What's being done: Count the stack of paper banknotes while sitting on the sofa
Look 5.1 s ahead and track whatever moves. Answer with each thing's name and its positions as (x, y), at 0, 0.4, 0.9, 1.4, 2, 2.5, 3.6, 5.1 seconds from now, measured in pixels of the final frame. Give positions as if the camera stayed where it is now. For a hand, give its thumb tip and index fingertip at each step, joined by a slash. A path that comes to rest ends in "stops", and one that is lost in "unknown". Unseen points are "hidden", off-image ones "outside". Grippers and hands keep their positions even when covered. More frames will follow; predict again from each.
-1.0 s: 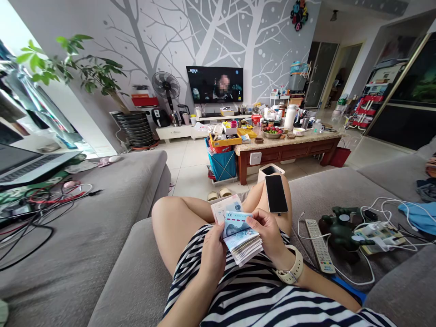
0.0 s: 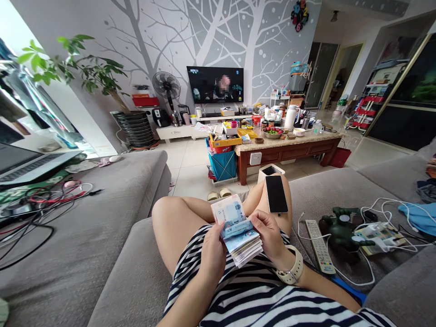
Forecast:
left hand: (225, 221)/(231, 219) (225, 221)/(230, 220) (231, 225)/(231, 228) (223, 221)/(229, 223) (225, 222)/(229, 223) (226, 223)/(229, 225) (227, 223)/(227, 230) (225, 222)/(230, 223)
right hand: (251, 217)/(251, 228) (245, 223)/(250, 229) (245, 219)/(251, 223) stops

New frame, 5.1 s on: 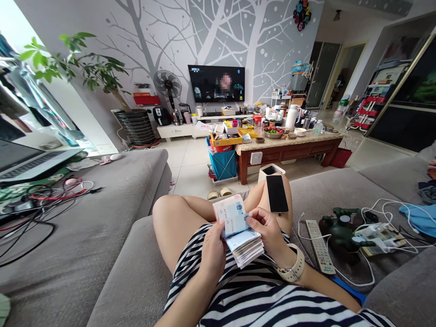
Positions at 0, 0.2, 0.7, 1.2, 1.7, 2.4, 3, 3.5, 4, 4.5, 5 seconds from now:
left hand: (226, 221)/(231, 222) (226, 220)/(231, 221) (226, 221)/(230, 223) (227, 221)/(230, 223) (230, 222)/(230, 231) (230, 222)/(230, 229) (224, 220)/(229, 221) (225, 221)/(231, 222) (228, 221)/(229, 227) (230, 222)/(229, 232) (223, 221)/(228, 223)

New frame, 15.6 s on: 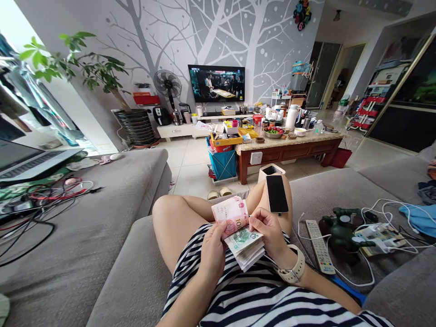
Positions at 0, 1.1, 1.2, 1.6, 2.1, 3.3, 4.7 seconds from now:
stack of paper banknotes: (238, 233) (238, 233) (238, 233) (238, 234) (238, 234) (244, 233) (241, 221)
left hand: (228, 221)/(232, 222) (222, 220)/(229, 222) (223, 220)/(229, 221) (226, 222)/(231, 219) (225, 221)/(231, 222) (235, 224)/(236, 232) (229, 210)/(230, 218)
right hand: (249, 217)/(253, 226) (249, 217)/(252, 224) (248, 217)/(252, 224) (248, 218)/(250, 225) (254, 215)/(253, 230) (248, 214)/(253, 222) (252, 207)/(254, 210)

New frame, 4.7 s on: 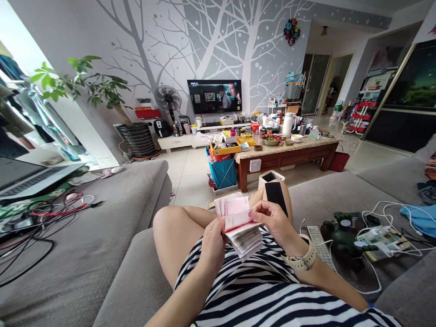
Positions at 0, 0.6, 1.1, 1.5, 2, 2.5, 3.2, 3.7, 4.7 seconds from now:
stack of paper banknotes: (240, 228) (242, 236) (240, 237) (239, 239) stops
left hand: (229, 218)/(230, 226) (232, 228)/(235, 230) (230, 229)/(231, 232) (230, 229)/(234, 229) (234, 232)/(238, 232) (229, 231)/(236, 235) (227, 230)/(234, 233) (234, 230)/(237, 232) (226, 231)/(234, 235)
right hand: (250, 214)/(253, 218) (253, 220)/(253, 227) (254, 221)/(254, 230) (250, 225)/(255, 236) (250, 223)/(256, 225) (251, 222)/(255, 229) (255, 219)/(254, 232) (253, 220)/(256, 225) (251, 223)/(253, 227)

